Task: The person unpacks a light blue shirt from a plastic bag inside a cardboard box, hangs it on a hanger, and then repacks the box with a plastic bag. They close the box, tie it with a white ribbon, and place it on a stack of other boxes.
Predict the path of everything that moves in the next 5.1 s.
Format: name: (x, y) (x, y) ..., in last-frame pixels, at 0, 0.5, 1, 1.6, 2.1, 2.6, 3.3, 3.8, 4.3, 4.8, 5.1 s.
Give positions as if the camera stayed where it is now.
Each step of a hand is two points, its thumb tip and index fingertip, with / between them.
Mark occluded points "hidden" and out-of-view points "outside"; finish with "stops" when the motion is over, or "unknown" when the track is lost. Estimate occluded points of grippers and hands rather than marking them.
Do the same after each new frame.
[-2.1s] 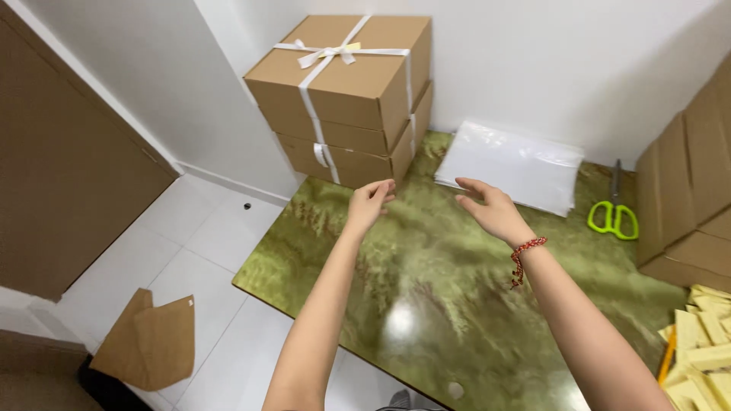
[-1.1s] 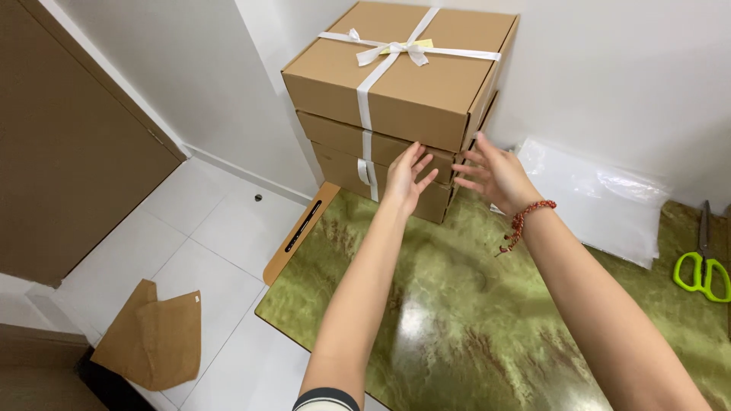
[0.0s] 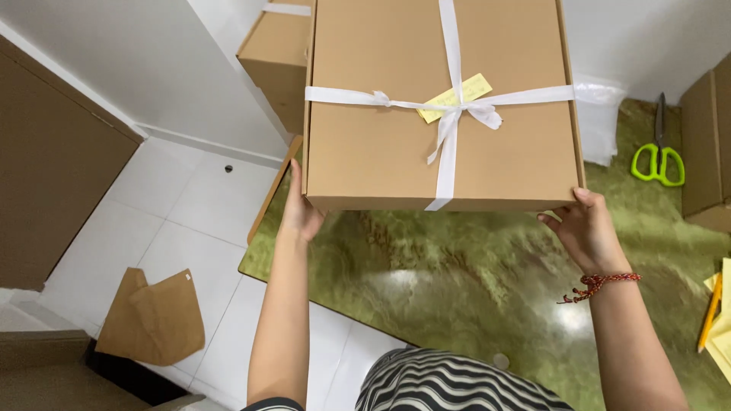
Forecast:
brown cardboard mailer box: (441, 100) (454, 211) (440, 239) stops
folded yellow paper note: (457, 97) (457, 97) (457, 97) (439, 237) (469, 221) (480, 218) (473, 206) (497, 234) (634, 277) (723, 316) outside
left hand: (293, 163)/(328, 158) (354, 217)/(356, 201) (350, 232)/(347, 237) (347, 230)/(344, 233) (391, 231)/(383, 213) (465, 225)/(469, 220) (460, 225)/(460, 208) (475, 237)/(478, 237) (596, 274)/(599, 271) (672, 309)/(674, 303) outside
right hand: (574, 190)/(558, 184) (588, 254)/(567, 239) (515, 222)/(516, 210) (457, 234)/(467, 228) (494, 212)/(498, 204) (498, 207)/(497, 195) (462, 219)/(469, 211) (491, 241)/(493, 220) (622, 280)/(638, 266) (705, 320)/(711, 311) outside

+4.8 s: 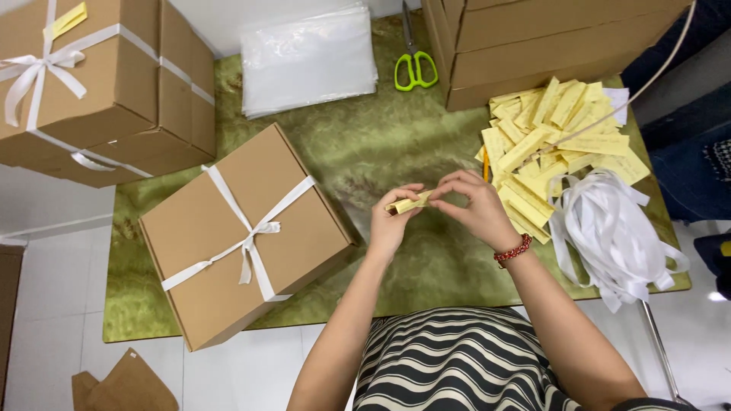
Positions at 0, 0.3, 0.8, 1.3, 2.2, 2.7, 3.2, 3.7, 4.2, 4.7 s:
white ribbon: (251, 235) (251, 235) (251, 235) (251, 235) (251, 235) (254, 241) (231, 246) (230, 248) (258, 239) (209, 261)
folded yellow paper note: (409, 203) (465, 197) (480, 198) (516, 153) hidden hidden hidden hidden hidden hidden
left hand: (422, 204)/(418, 199) (472, 202)/(466, 193) (472, 196)/(464, 197) (451, 205)/(449, 195) (290, 256)/(290, 249) (251, 266)/(237, 258) (175, 274)/(179, 276) (193, 252)/(184, 239) (237, 213)/(229, 208) (119, 212)/(127, 212)
right hand: (432, 204)/(430, 196) (476, 205)/(477, 185) (501, 200)/(504, 200) (526, 170)/(539, 169) (379, 200)/(374, 191) (275, 231)/(273, 216) (278, 229)/(276, 223) (269, 225)/(265, 222) (254, 262)/(258, 253) (250, 275)/(257, 269)

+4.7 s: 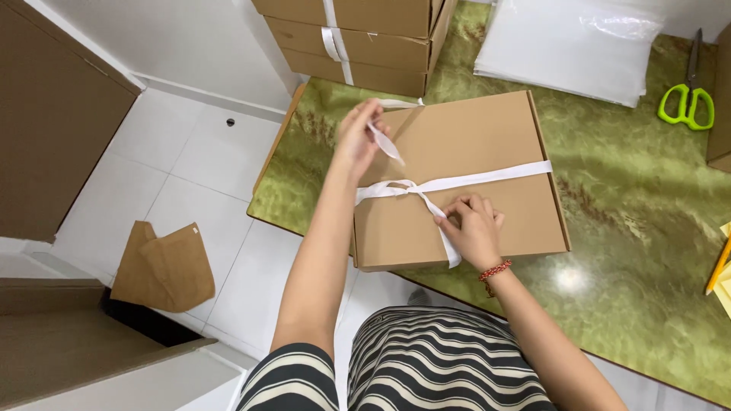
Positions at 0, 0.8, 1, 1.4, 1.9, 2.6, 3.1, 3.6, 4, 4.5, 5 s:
brown cardboard mailer box: (457, 183) (457, 183) (457, 183) (452, 175) (450, 173) (446, 169) (461, 182) (512, 224) (566, 161) (531, 145) (494, 172)
white ribbon: (413, 188) (449, 180) (444, 182) (453, 177) (440, 179) (437, 167) (430, 134) (362, 171) (381, 193) (392, 191) (399, 244)
left hand: (377, 101)/(375, 104) (409, 155)/(405, 138) (431, 172)/(404, 138) (444, 196)/(441, 161) (430, 187)/(426, 182) (426, 174)/(420, 176) (420, 152)/(425, 154) (332, 117)/(315, 101) (270, 179)/(245, 173) (431, 228)/(420, 206) (407, 261)/(407, 248)
right hand: (438, 222)/(446, 219) (670, 191)/(680, 184) (652, 209)/(655, 197) (549, 231)/(568, 221) (547, 228)/(550, 239) (526, 215)/(518, 230) (538, 191)/(533, 207) (636, 200)/(612, 203) (672, 195)/(649, 207) (593, 191)/(589, 217) (603, 261)/(599, 260)

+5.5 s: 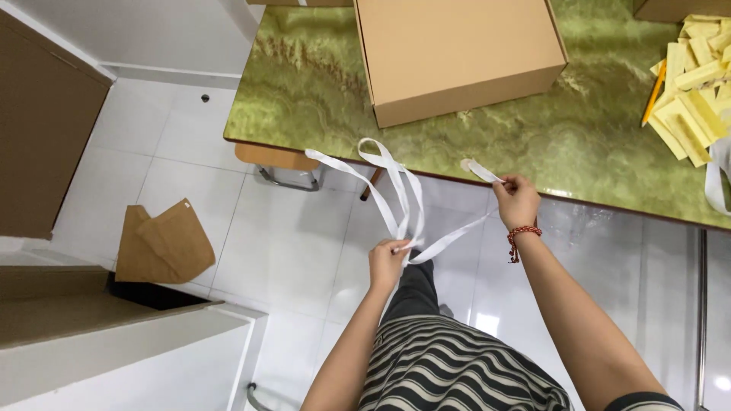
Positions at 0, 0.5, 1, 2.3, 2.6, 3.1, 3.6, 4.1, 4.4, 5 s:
white ribbon: (407, 217) (440, 277) (475, 243) (537, 182) (538, 212) (523, 230) (509, 226) (557, 212) (554, 231) (509, 239)
left hand: (409, 247)/(410, 240) (474, 223)/(480, 213) (540, 204)/(542, 188) (490, 181)/(491, 186) (519, 203)/(540, 179) (581, 228)/(600, 222) (478, 165)/(508, 165) (515, 232)/(568, 268) (560, 278)/(579, 296) (547, 189)/(572, 197)
right hand: (494, 183)/(500, 180) (504, 207)/(495, 200) (545, 182)/(500, 180) (598, 217)/(581, 215) (574, 216)/(552, 183) (519, 232)/(490, 230) (555, 277)/(527, 290) (584, 200)/(589, 155) (578, 197)/(575, 178) (545, 257)/(487, 258)

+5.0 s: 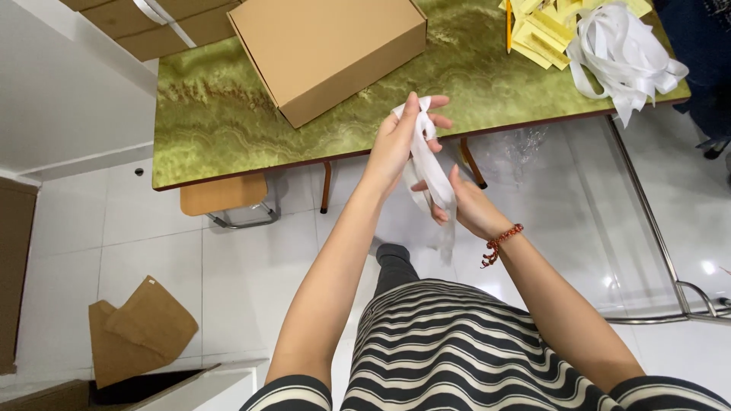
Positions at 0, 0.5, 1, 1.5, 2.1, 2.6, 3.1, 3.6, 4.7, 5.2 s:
brown cardboard mailer box: (327, 53) (327, 53) (327, 53) (327, 53) (327, 53) (327, 53) outside (245, 64) (226, 71) (231, 53)
white ribbon: (427, 166) (487, 152) (574, 100) (620, 59) (617, 62) (617, 62) hidden hidden hidden hidden
left hand: (416, 93)/(445, 98) (457, 65)/(497, 110) (556, 74)/(564, 58) (610, 14)/(612, 3) (506, 48)/(509, 44) (366, 154)/(365, 151) (326, 162)/(323, 161) (267, 170)/(278, 180) (110, 51)/(110, 57) (174, 13)/(146, 5)
right hand: (453, 161)/(415, 188) (508, 176)/(508, 186) (601, 110)/(608, 108) (643, 63)/(657, 51) (596, 38)/(595, 31) (439, 37)/(440, 31) (419, 56)/(415, 52) (372, 93)/(370, 87) (316, 70)/(317, 35) (324, 58)/(312, 32)

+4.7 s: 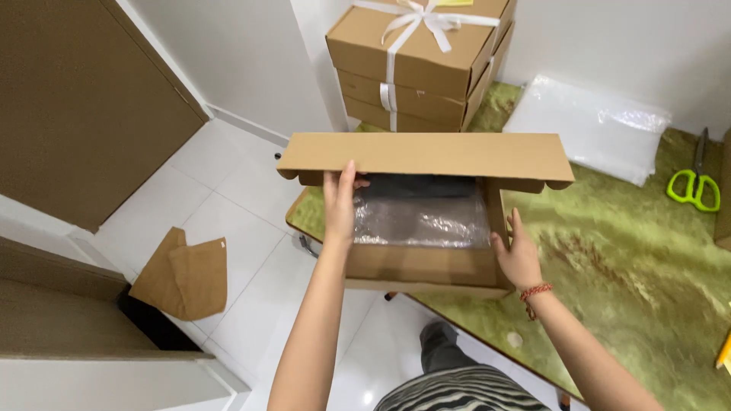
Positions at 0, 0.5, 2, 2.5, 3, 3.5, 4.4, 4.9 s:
brown cardboard mailer box: (423, 211) (425, 180) (421, 198) stops
clear plastic bag with dark rolled garment: (417, 212) (417, 212) (427, 181) (426, 189) (432, 267) (434, 264) (435, 263) (439, 274)
left hand: (353, 163)/(346, 155) (409, 126)/(392, 106) (359, 173)/(335, 148) (343, 180)/(339, 165) (352, 272)/(349, 256) (406, 324)/(404, 306) (511, 363)/(525, 386) (542, 369)/(545, 397)
right hand: (492, 236)/(514, 208) (508, 232)/(511, 203) (509, 192)/(514, 190) (518, 145)/(526, 138) (530, 300)/(527, 283) (539, 359)/(536, 362) (528, 363)/(520, 365) (541, 366)/(537, 380)

